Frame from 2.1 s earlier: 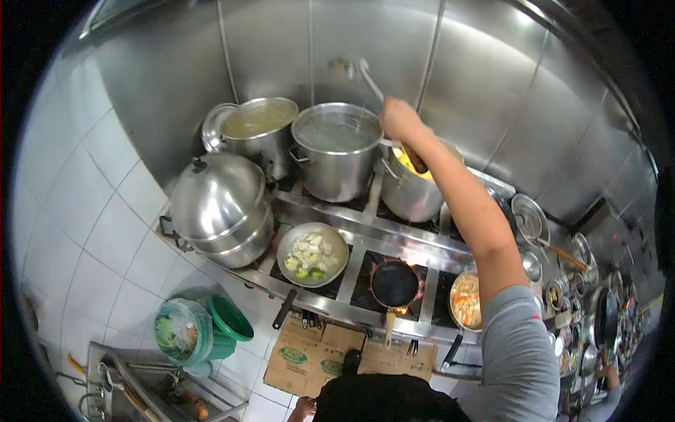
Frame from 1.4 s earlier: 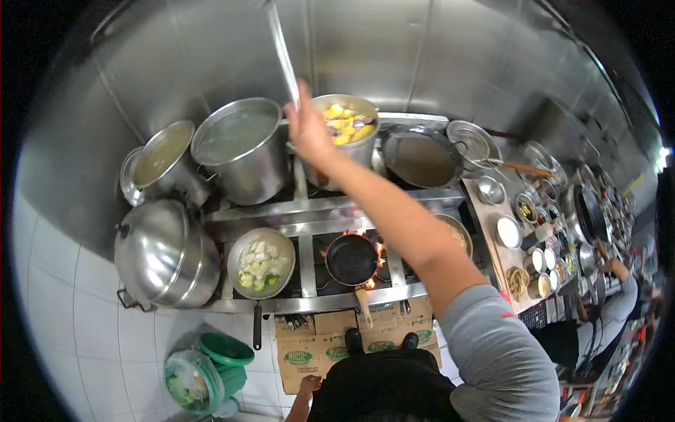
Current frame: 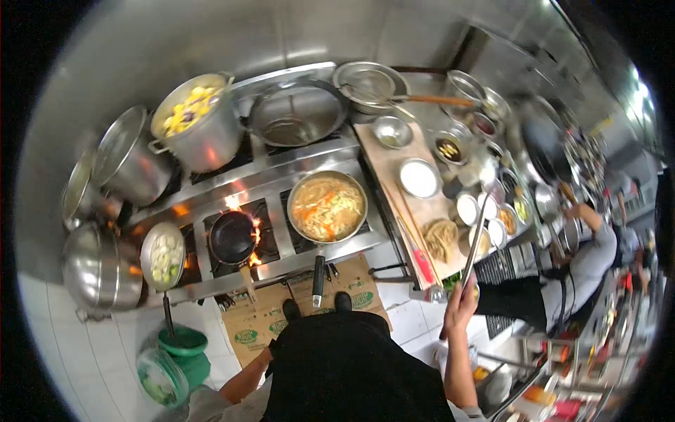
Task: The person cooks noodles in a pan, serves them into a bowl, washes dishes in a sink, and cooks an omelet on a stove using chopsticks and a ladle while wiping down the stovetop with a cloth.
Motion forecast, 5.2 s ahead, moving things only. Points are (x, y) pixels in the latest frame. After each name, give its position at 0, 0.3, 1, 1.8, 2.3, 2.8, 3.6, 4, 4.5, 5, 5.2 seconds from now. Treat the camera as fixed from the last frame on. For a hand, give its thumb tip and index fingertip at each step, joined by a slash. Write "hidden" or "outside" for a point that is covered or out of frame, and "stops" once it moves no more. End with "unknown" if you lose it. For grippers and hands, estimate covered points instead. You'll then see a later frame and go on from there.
steel ladle with wooden handle: (478, 234) (364, 124) (326, 143) (260, 235) (237, 266) (246, 273) (273, 345) (273, 342) (237, 284) (213, 291) (236, 322)
left hand: (283, 346)/(281, 344) (296, 367)/(293, 365) (299, 378)/(296, 376) (266, 348)/(257, 340) (259, 301)/(245, 285) (272, 344)/(268, 341) (264, 382)/(263, 380) (253, 378)/(250, 376) (224, 377)/(223, 375) (221, 369)/(220, 365) (226, 368)/(225, 362)
right hand: (456, 284)/(466, 270) (376, 158)/(373, 158) (336, 159)/(334, 164) (290, 252)/(281, 254) (255, 289)/(254, 290) (267, 293)/(259, 293) (300, 363)/(286, 363) (291, 361)/(283, 358) (244, 307)/(247, 305) (221, 333)/(227, 317) (248, 352)/(241, 348)

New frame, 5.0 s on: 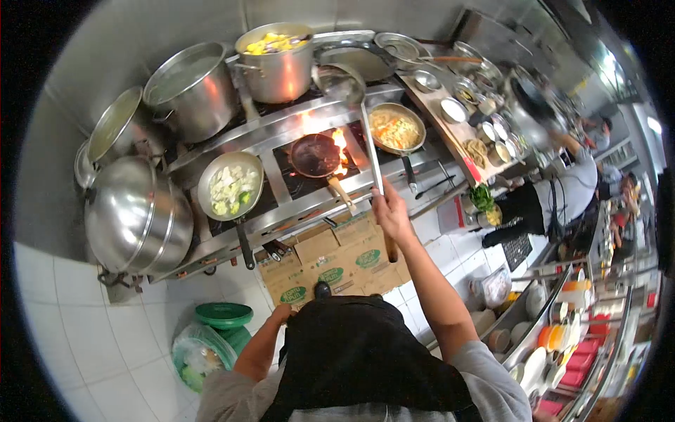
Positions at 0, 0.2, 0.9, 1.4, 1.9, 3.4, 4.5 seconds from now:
steel ladle with wooden handle: (370, 148) (378, 188) (411, 340) (412, 342) (408, 333) (377, 324) hidden
left hand: (298, 313)/(292, 312) (305, 309)/(300, 305) (355, 314)/(349, 314) (352, 319)/(347, 314) (329, 302)/(324, 283) (332, 232)/(323, 213) unknown
right hand: (376, 192)/(377, 179) (390, 220)/(380, 220) (409, 349)/(402, 351) (408, 344)/(407, 353) (402, 339)/(399, 342) (373, 338)/(367, 336) unknown

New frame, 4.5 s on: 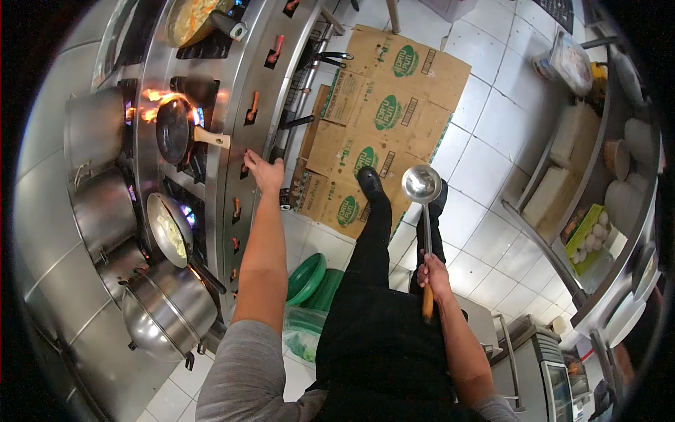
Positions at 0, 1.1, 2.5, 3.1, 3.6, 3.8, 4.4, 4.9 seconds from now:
steel ladle with wooden handle: hidden (429, 225) (434, 225) (474, 196) hidden hidden (108, 12) (110, 16)

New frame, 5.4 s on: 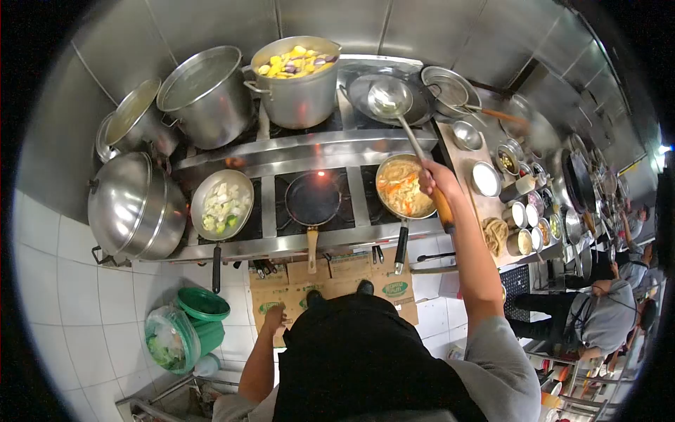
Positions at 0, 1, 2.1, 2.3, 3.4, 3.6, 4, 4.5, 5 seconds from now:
steel ladle with wooden handle: (413, 142) (367, 186) (443, 336) (451, 355) (444, 342) (539, 339) outside outside outside
silver frying pan with black and metal handle: (406, 187) (406, 187) (406, 187) (406, 187) (410, 186) (418, 191) (456, 269) outside outside
left hand: (283, 303)/(285, 310) (282, 320)/(277, 322) (348, 327)/(339, 325) (347, 318)/(339, 313) (410, 235)/(406, 243) (404, 251)/(395, 256) (389, 340)/(381, 338) outside outside
right hand: (422, 160)/(414, 163) (378, 259)/(388, 233) (437, 359)/(437, 360) (447, 364)/(442, 367) (429, 368)/(426, 374) (500, 379)/(500, 370) outside outside outside

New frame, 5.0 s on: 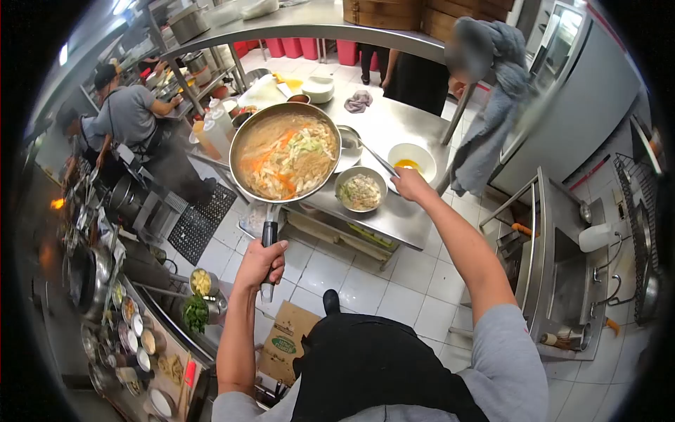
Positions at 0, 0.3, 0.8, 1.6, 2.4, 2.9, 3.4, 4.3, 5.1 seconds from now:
steel ladle with wooden handle: (378, 157) (380, 148) (410, 119) (384, 103) (397, 125) (382, 128) (397, 128) (391, 131) (390, 122)
silver frying pan with black and metal handle: (285, 153) (294, 126) (328, 111) (351, 105) (354, 106) (352, 99) (350, 100) (351, 96) (364, 83)
left hand: (287, 244)/(274, 258) (282, 198)/(272, 205) (314, 166)/(303, 169) (333, 151)/(324, 154) (327, 149)/(318, 152) (322, 144)/(315, 148) (319, 141)/(310, 144) (315, 137)/(310, 137) (314, 122)/(311, 121)
right hand: (393, 178)/(397, 174) (395, 172)/(400, 169) (419, 152)/(425, 147) (408, 136)/(407, 122) (416, 155)/(416, 142) (409, 159)/(404, 139) (416, 158)/(415, 141) (415, 164)/(411, 144) (413, 161)/(412, 139)

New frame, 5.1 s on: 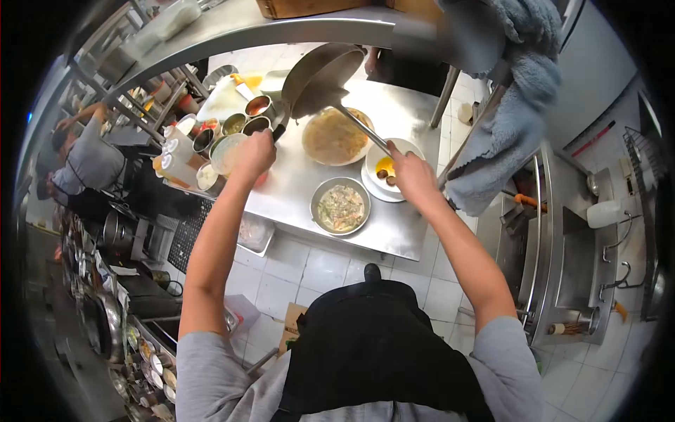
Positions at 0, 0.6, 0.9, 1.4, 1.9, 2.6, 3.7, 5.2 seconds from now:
steel ladle with wooden handle: (362, 127) (358, 202) (453, 336) (574, 391) (601, 339) (561, 288) (586, 287) (577, 299)
silver frying pan with black and metal handle: (322, 79) (276, 117) (337, 252) (550, 320) (595, 265) (594, 241) (559, 275) (559, 275)
left hand: (269, 144)/(266, 142) (270, 203)/(261, 219) (297, 354)/(287, 359) (502, 357)/(495, 361) (571, 273)/(569, 270) (582, 239)/(580, 234) (591, 267)/(594, 268) (601, 291)/(590, 295)
right hand: (396, 172)/(392, 143) (386, 252)/(375, 249) (471, 399)/(462, 381) (552, 416)/(554, 407) (587, 348)/(590, 348) (557, 304)/(556, 303) (577, 305)/(583, 301) (560, 308)/(568, 307)

